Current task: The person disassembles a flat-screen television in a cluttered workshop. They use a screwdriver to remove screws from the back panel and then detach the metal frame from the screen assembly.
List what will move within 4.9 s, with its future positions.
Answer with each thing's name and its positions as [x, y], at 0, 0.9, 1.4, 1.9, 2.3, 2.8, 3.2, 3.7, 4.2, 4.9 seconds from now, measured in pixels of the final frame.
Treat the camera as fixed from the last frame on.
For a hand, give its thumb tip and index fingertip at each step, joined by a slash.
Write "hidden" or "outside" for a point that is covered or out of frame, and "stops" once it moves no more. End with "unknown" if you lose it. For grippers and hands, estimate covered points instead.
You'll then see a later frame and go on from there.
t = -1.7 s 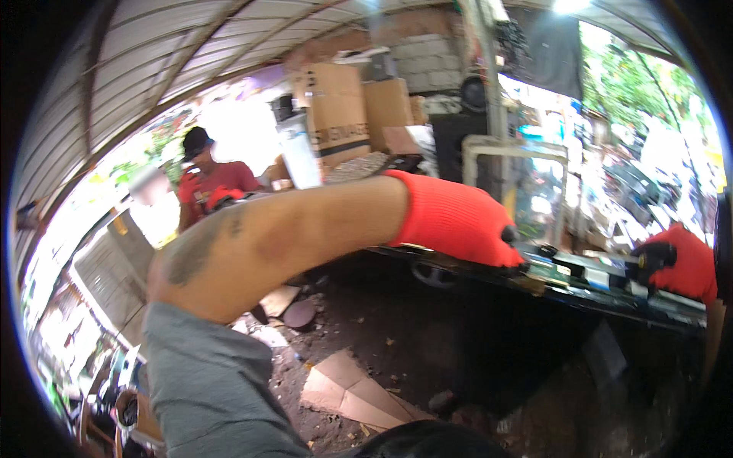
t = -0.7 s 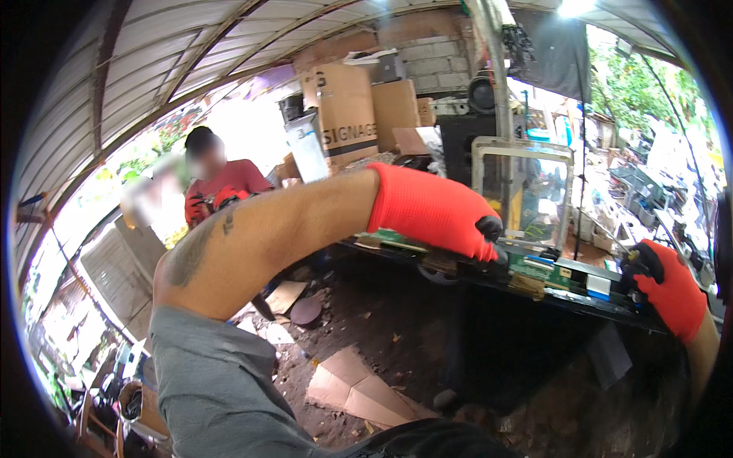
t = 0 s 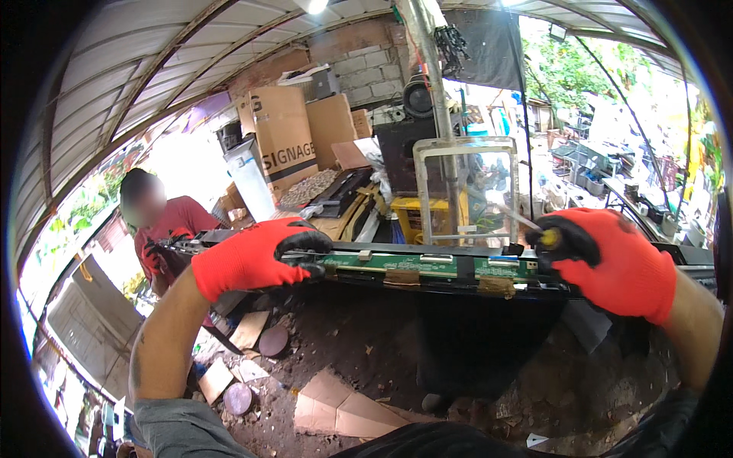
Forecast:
screwdriver with black and yellow handle: [534, 228] [514, 245] [514, 243] [570, 221] [511, 236] [546, 214] [560, 242] [536, 253] [536, 256] [532, 249]
large black flat-screen television: [458, 338] [472, 347] [478, 347] [484, 346] [477, 339] [481, 341] [484, 338] [490, 336] stops
left hand: [302, 274]/[323, 243] [431, 305]/[456, 268] [442, 297]/[456, 275] [440, 306]/[455, 277] [452, 286]/[458, 270] [449, 286]/[464, 260] [443, 287]/[464, 260] [444, 297]/[460, 264] stops
right hand: [563, 271]/[557, 234] [538, 285]/[545, 270] [547, 275]/[544, 260] [575, 273]/[569, 255] [525, 272]/[530, 257] [570, 238]/[559, 218] [592, 261]/[565, 235] [575, 265]/[546, 245] [574, 264]/[543, 246] [563, 246]/[528, 242]

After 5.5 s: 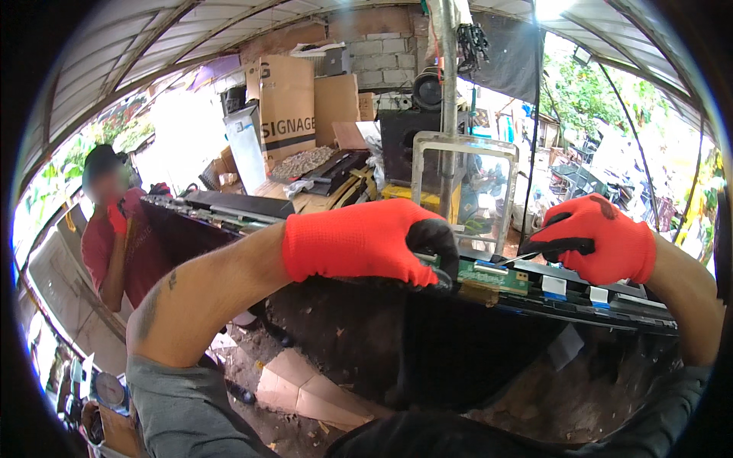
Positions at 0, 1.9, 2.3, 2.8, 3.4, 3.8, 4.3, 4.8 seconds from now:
screwdriver with black and yellow handle: [529, 254] [499, 252] [524, 247] [537, 265] [570, 310] [547, 281] hidden hidden
large black flat-screen television: [452, 349] [466, 352] [442, 351] [400, 353] [416, 366] [385, 350] [317, 323] [296, 319]
left hand: [427, 285]/[446, 266] [420, 291]/[445, 267] [421, 264]/[425, 256] [277, 254]/[304, 222] [277, 283]/[288, 239] [254, 247]/[261, 199] [213, 228]/[228, 207] [224, 220]/[242, 198]
right hand: [570, 262]/[536, 250] [505, 282]/[480, 249] [506, 270]/[500, 245] [519, 285]/[501, 245] [551, 345]/[550, 309] [530, 329]/[530, 298] [569, 312]/[549, 265] [550, 325]/[529, 276]

